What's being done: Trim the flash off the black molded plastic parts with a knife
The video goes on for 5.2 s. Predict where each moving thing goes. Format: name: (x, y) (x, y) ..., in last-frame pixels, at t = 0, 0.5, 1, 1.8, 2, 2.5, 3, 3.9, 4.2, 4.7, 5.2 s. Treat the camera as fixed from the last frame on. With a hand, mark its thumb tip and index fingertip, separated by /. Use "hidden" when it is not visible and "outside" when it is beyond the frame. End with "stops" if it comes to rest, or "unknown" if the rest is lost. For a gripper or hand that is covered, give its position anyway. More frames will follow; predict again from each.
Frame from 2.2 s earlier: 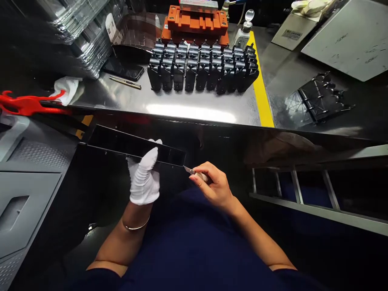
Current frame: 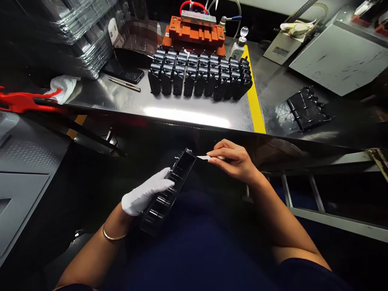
black molded plastic part: (169, 192) (164, 200) (165, 209) (165, 201) (169, 198) (175, 196) (179, 170) (183, 182) (182, 182) (179, 179) (183, 193)
slim metal trimming knife: (215, 158) (217, 162) (217, 160) (211, 155) (209, 158) (211, 169) (220, 168) (223, 176) (225, 177) (221, 175) (218, 178)
left hand: (175, 181)/(181, 179) (173, 187)/(181, 184) (175, 198)/(183, 199) (169, 187)/(184, 195) (176, 187)/(181, 187) (182, 186)/(184, 182) (182, 184)/(169, 162) (183, 195)/(175, 168) (186, 193)/(178, 170) (177, 186)/(175, 171) (175, 196)/(184, 185)
right hand: (210, 159)/(205, 156) (211, 169)/(205, 166) (209, 172)/(204, 169) (205, 157)/(202, 157) (205, 158)/(199, 159) (199, 164)/(194, 165) (204, 173)/(204, 168) (198, 193)/(216, 186) (197, 194)/(216, 187) (209, 175)/(212, 182) (211, 178)/(213, 186)

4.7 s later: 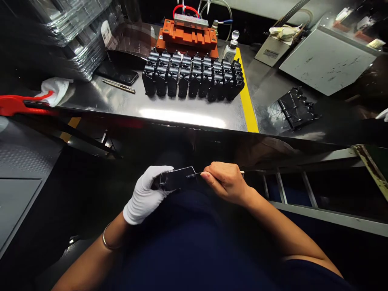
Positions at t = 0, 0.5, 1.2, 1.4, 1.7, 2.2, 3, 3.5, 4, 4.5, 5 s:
black molded plastic part: (175, 179) (178, 193) (174, 190) (175, 190) (173, 189) (173, 190) (174, 188) (177, 174) (168, 163) (172, 170) (173, 179)
slim metal trimming knife: (216, 174) (213, 176) (208, 177) (208, 177) (207, 176) (208, 175) (208, 177) (199, 174) (201, 169) (201, 172) (203, 163)
left hand: (173, 186)/(170, 171) (171, 196)/(179, 184) (172, 193)/(176, 180) (173, 191)/(176, 181) (173, 189)/(177, 180) (173, 185)/(180, 178) (175, 185)/(180, 178) (176, 177)/(174, 160) (166, 163)/(169, 158) (169, 170)/(174, 162) (170, 176)/(175, 170)
right hand: (203, 174)/(207, 181) (206, 177)/(209, 185) (190, 213)/(198, 186) (189, 211)/(204, 189) (187, 206)/(201, 186) (186, 199)/(201, 182) (188, 199)/(207, 188) (188, 178)/(193, 177) (196, 160)/(189, 163) (196, 169)/(195, 170) (202, 161)/(202, 166)

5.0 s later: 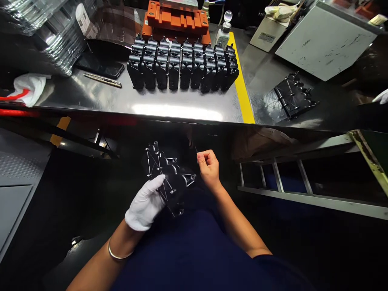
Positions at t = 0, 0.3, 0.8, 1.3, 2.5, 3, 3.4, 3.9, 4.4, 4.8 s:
black molded plastic part: (169, 176) (166, 169) (170, 179) (169, 178) (161, 168) (159, 168) (171, 190) (160, 165) (169, 168) (166, 177)
slim metal trimming knife: (199, 158) (198, 169) (196, 167) (204, 197) (207, 188) (207, 187) (213, 163) (205, 168) (206, 165) (206, 178)
left hand: (164, 174)/(169, 168) (162, 170)/(169, 159) (165, 181)/(171, 176) (167, 187)/(175, 174) (165, 180)/(169, 162) (161, 176)/(166, 162) (171, 175)/(193, 187) (161, 165)/(161, 163) (165, 170)/(166, 163) (166, 185)/(170, 171)
right hand: (197, 157)/(197, 161) (196, 170)/(195, 171) (196, 166)/(194, 174) (193, 221)/(208, 204) (190, 200)/(190, 187) (190, 194)/(194, 194) (202, 175)/(199, 148) (193, 171)/(191, 168) (198, 160)/(199, 166) (203, 183)/(202, 179)

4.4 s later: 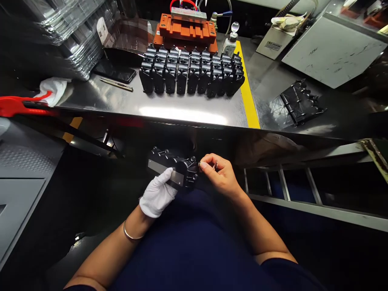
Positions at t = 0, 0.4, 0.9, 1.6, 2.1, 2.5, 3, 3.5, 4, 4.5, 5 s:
black molded plastic part: (173, 168) (171, 176) (171, 173) (173, 179) (165, 171) (163, 169) (171, 175) (167, 175) (167, 176) (164, 177) (145, 170)
slim metal trimming knife: (210, 167) (209, 178) (206, 179) (218, 163) (205, 166) (197, 170) (200, 174) (202, 178) (204, 176) (209, 165) (197, 182)
left hand: (170, 171)/(170, 164) (171, 184)/(174, 171) (172, 177)/(175, 172) (170, 178)/(176, 168) (159, 169)/(159, 164) (166, 173)/(170, 161) (167, 175)/(173, 163) (167, 177)/(174, 166) (170, 179)/(169, 175) (171, 185)/(165, 186) (165, 188)/(167, 181)
right hand: (202, 161)/(202, 167) (206, 183)/(205, 180) (192, 193)/(206, 184) (197, 175)/(204, 177) (201, 169)/(197, 177) (190, 168)/(186, 177) (198, 174)/(190, 178) (198, 179)/(190, 178) (199, 176)/(192, 174) (206, 160)/(199, 163) (191, 183)/(186, 190)

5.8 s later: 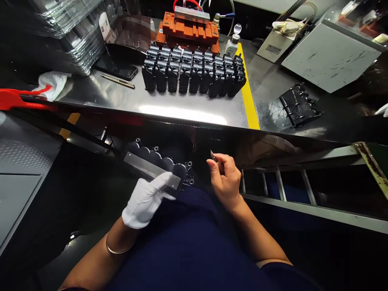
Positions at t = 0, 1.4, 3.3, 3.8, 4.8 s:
black molded plastic part: (156, 167) (171, 171) (171, 206) stops
slim metal trimming knife: (216, 161) (226, 170) (199, 171) (202, 184) (199, 192)
left hand: (171, 181)/(168, 174) (180, 175)/(183, 171) (176, 177)/(183, 176) (181, 181)/(181, 190) (181, 181)/(181, 190)
right hand: (206, 164)/(203, 159) (198, 182)/(207, 184) (187, 180)/(185, 175) (189, 185)/(185, 187) (196, 193)/(182, 183)

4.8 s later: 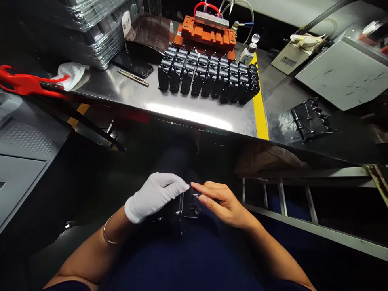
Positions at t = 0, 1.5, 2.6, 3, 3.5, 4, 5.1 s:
black molded plastic part: (179, 208) (182, 208) (185, 205) (185, 205) (188, 209) (185, 198) (177, 188)
slim metal trimming knife: (205, 197) (205, 192) (208, 195) (208, 195) (212, 202) (209, 198) (210, 178)
left hand: (189, 183)/(187, 193) (191, 185)/(190, 193) (190, 182)/(190, 188) (190, 180)/(189, 188) (193, 186)/(190, 194) (189, 176)/(186, 185) (183, 157)/(179, 174)
right hand: (201, 198)/(188, 185) (203, 193)/(205, 206) (207, 194)/(203, 203) (205, 194)/(209, 208) (201, 233)/(212, 214) (196, 214)/(212, 206) (206, 178)/(202, 182)

